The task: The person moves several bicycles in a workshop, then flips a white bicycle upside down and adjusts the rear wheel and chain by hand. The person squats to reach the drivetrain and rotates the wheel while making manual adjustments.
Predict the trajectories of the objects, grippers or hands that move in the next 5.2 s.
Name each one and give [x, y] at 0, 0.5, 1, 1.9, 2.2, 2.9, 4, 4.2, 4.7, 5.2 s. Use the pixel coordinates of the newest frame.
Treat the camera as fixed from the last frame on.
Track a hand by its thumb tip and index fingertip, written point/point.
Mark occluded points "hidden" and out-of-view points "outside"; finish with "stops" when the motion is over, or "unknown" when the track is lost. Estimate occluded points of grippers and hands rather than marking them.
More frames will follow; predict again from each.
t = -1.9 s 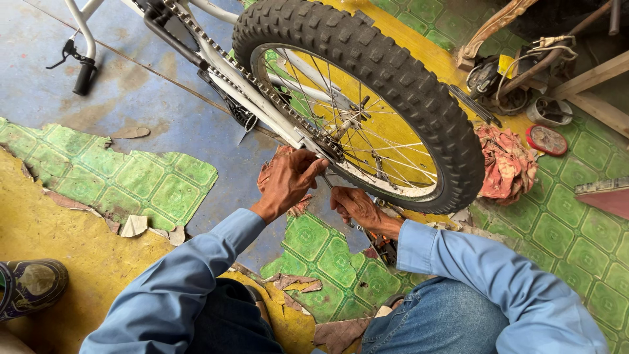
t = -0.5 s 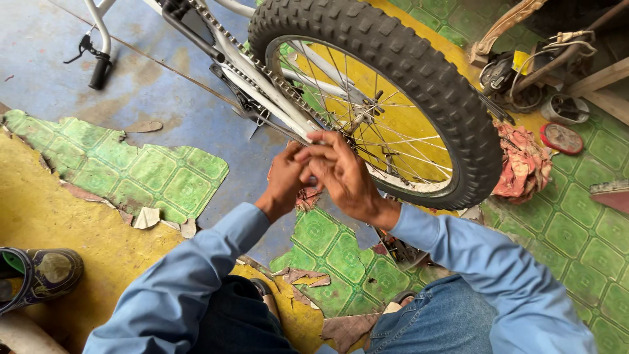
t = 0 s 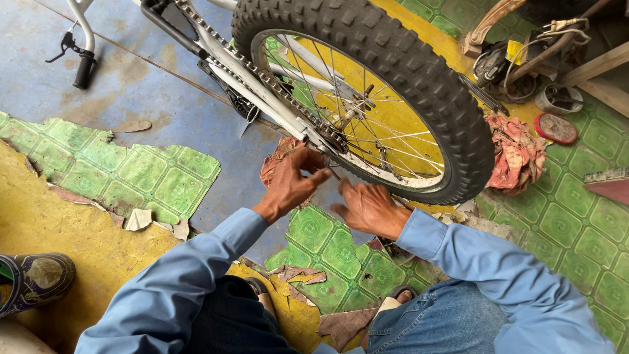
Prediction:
black and silver wrench: [335, 176] [333, 174] [324, 208] [345, 238] stops
left hand: [331, 170]/[320, 163] [318, 154]/[320, 160] [318, 149]/[321, 155] [324, 151]/[319, 154] [320, 147]/[323, 157] stops
right hand: [336, 208]/[347, 187] [333, 183]/[338, 184] [326, 212]/[339, 214] [403, 163]/[399, 167] [392, 88]/[378, 94] [362, 81]/[357, 82] [369, 84]/[365, 75] [366, 81]/[360, 83] [371, 90]/[365, 82] [357, 87]/[362, 92]

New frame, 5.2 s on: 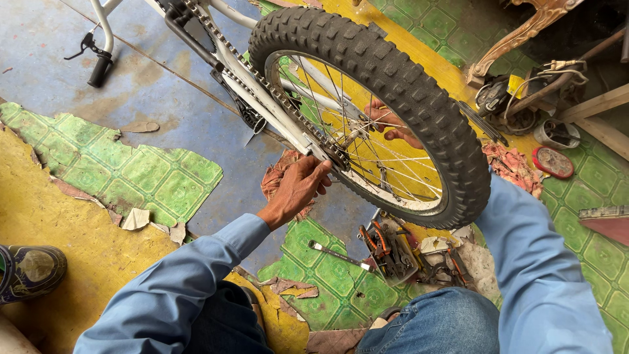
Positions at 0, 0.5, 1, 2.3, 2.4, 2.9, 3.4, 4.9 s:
bicycle chain: [265, 87] [265, 87] [265, 87] [281, 101] [279, 100] [262, 96] [240, 66] [239, 75]
left hand: [326, 163]/[325, 178] [327, 161]/[326, 176] [325, 161]/[325, 175] [312, 134]/[313, 134] [311, 132]/[313, 133] [303, 116]/[303, 122] [249, 64]/[250, 74] [201, 55]/[209, 53]
right hand: [364, 111]/[368, 115] [362, 114]/[368, 116] [377, 114]/[371, 97] [436, 187]/[450, 160] [436, 185]/[450, 159] [435, 170]/[452, 135] [432, 170]/[449, 131] [432, 173]/[451, 142]

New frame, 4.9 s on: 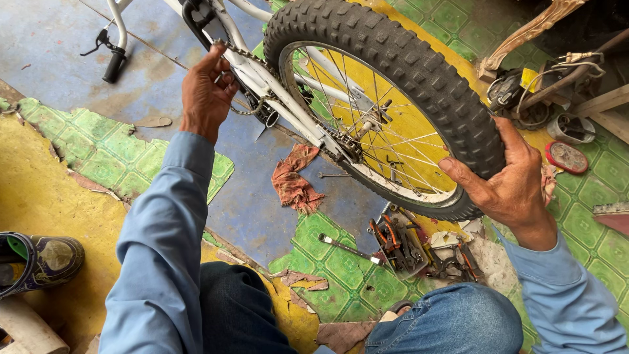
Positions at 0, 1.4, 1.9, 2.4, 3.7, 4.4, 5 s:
bicycle chain: [258, 65] [325, 122] stops
left hand: [215, 49]/[223, 48] [295, 97]/[301, 112] [296, 98]/[301, 113] [292, 94]/[294, 110] [258, 79]/[279, 95] [255, 73]/[275, 100] [270, 73]/[277, 92]
right hand: [445, 162]/[464, 132] [450, 177]/[463, 157] [457, 187]/[467, 168] [453, 184]/[465, 166] [452, 192]/[461, 177] stops

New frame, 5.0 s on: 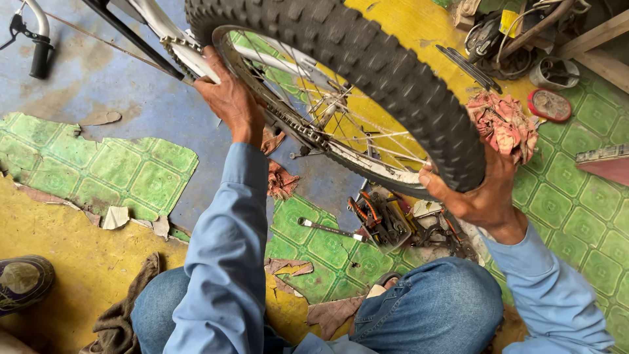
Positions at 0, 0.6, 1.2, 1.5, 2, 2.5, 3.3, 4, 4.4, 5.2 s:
white bicycle's rear wheel with knobby tire: [334, 98] [332, 98] [319, 99] [311, 107] [319, 111] [333, 104] [336, 100] [323, 111] stops
large bundle of red rags: [502, 126] [502, 126] [502, 126] [502, 126] [502, 126] [502, 126] [502, 126] [502, 126] [513, 128] [477, 142]
left hand: [207, 53]/[223, 73] [208, 53]/[210, 51] [183, 56]/[195, 57] [184, 69]/[200, 52] [182, 66]/[191, 67] [205, 60]/[204, 47] [214, 57]/[211, 47] [245, 133]/[226, 130] [310, 177]/[301, 172] [448, 185]/[442, 150]
right hand: [427, 174]/[437, 152] [420, 177]/[431, 152] [429, 211]/[447, 153] [414, 218]/[428, 165] [418, 209]/[440, 162] [422, 200]/[425, 178] [430, 202]/[435, 174] [470, 170]/[465, 168] [487, 158]/[522, 127] [461, 170]/[463, 157]

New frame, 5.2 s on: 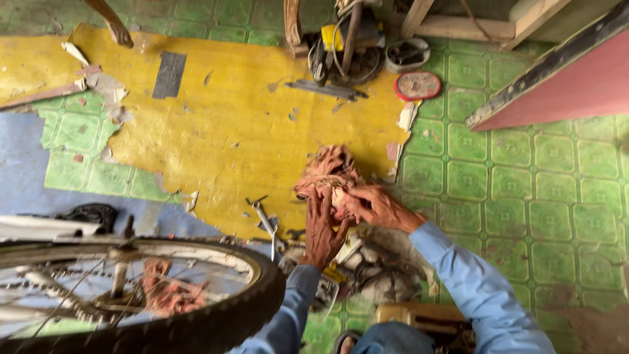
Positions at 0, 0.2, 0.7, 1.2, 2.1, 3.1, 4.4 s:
large bundle of red rags: [332, 184] [346, 182] [348, 179] [348, 182] [342, 183] stops
small metal axle nut: hidden hidden hidden hidden [343, 161] [268, 247] [245, 246]
left hand: [351, 219]/[327, 188] [358, 208]/[340, 179] [357, 221]/[344, 180] [358, 226]/[345, 186] [362, 278]/[359, 251] [263, 259]/[266, 246] [238, 247]/[251, 245]
right hand: [346, 205]/[346, 188] [383, 154]/[382, 149] [407, 79]/[409, 57] [390, 59]/[389, 50] [353, 148]/[348, 148] [242, 248]/[237, 234] [251, 261]/[257, 246]

